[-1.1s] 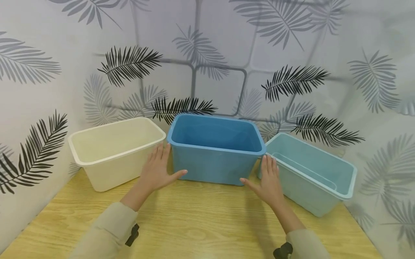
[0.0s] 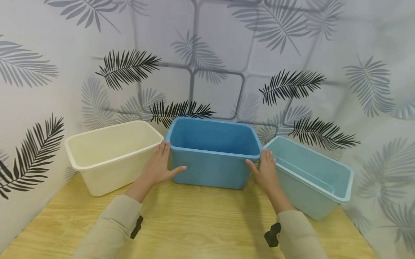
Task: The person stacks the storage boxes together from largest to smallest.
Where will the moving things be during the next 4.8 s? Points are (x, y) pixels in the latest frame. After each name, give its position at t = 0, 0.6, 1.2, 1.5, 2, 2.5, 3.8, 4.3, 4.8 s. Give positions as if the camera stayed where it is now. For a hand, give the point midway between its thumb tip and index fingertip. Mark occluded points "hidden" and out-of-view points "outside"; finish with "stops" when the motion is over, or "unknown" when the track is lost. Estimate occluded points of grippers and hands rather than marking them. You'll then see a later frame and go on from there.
dark blue plastic storage box: (213, 153) (213, 153) (213, 156) (213, 157) (213, 157) (213, 157) (213, 158) stops

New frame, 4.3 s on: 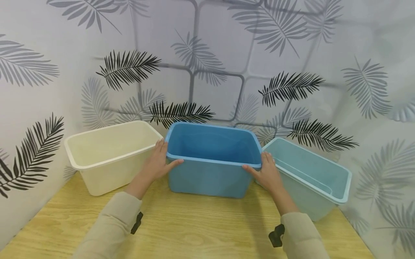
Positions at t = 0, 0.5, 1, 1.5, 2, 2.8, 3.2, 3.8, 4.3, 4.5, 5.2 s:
dark blue plastic storage box: (213, 160) (213, 161) (213, 163) (213, 164) (213, 166) (213, 167) (213, 168) (213, 170) stops

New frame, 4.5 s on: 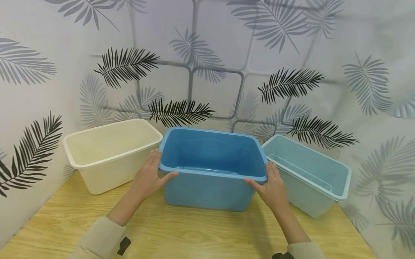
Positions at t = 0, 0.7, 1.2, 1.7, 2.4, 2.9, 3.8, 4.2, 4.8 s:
right hand: (253, 168) (253, 170) (254, 171) (254, 172) (255, 175) (255, 176) (257, 176) (257, 176) (265, 178)

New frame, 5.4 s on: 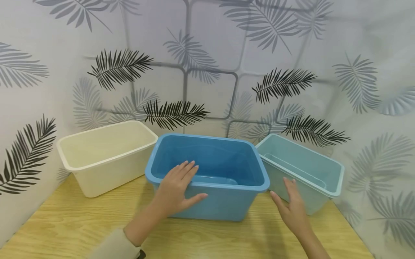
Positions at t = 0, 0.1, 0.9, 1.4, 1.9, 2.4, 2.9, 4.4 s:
left hand: (203, 176) (209, 176) (248, 188) (269, 193) (284, 199) (281, 197) (278, 196) (282, 187)
right hand: (272, 180) (274, 181) (296, 190) (303, 192) (302, 189) (302, 189) (303, 190) (299, 187)

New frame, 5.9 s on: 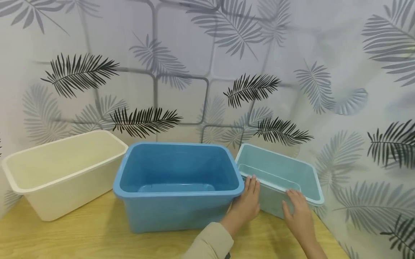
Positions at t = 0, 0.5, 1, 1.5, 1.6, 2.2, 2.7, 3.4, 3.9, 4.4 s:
pale blue plastic storage box: (278, 182) (278, 182) (279, 184) (280, 185) (280, 185) (280, 185) (280, 188) (281, 190) (282, 192) (283, 194)
left hand: (257, 187) (256, 190) (259, 193) (262, 193) (259, 191) (256, 192) (257, 195) (258, 198) (260, 203) (261, 198)
right hand: (280, 191) (282, 193) (285, 194) (289, 194) (291, 191) (292, 191) (294, 193) (296, 197) (299, 200) (304, 201)

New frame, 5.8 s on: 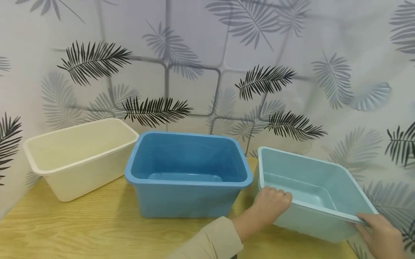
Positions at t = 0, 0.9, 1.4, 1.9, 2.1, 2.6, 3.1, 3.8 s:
pale blue plastic storage box: (311, 196) (334, 171) (331, 155) (308, 144) (294, 140) (264, 136) (242, 133) (217, 133)
left hand: (274, 195) (283, 165) (279, 150) (260, 143) (250, 144) (228, 141) (209, 139) (185, 137)
right hand: (341, 208) (374, 184) unknown

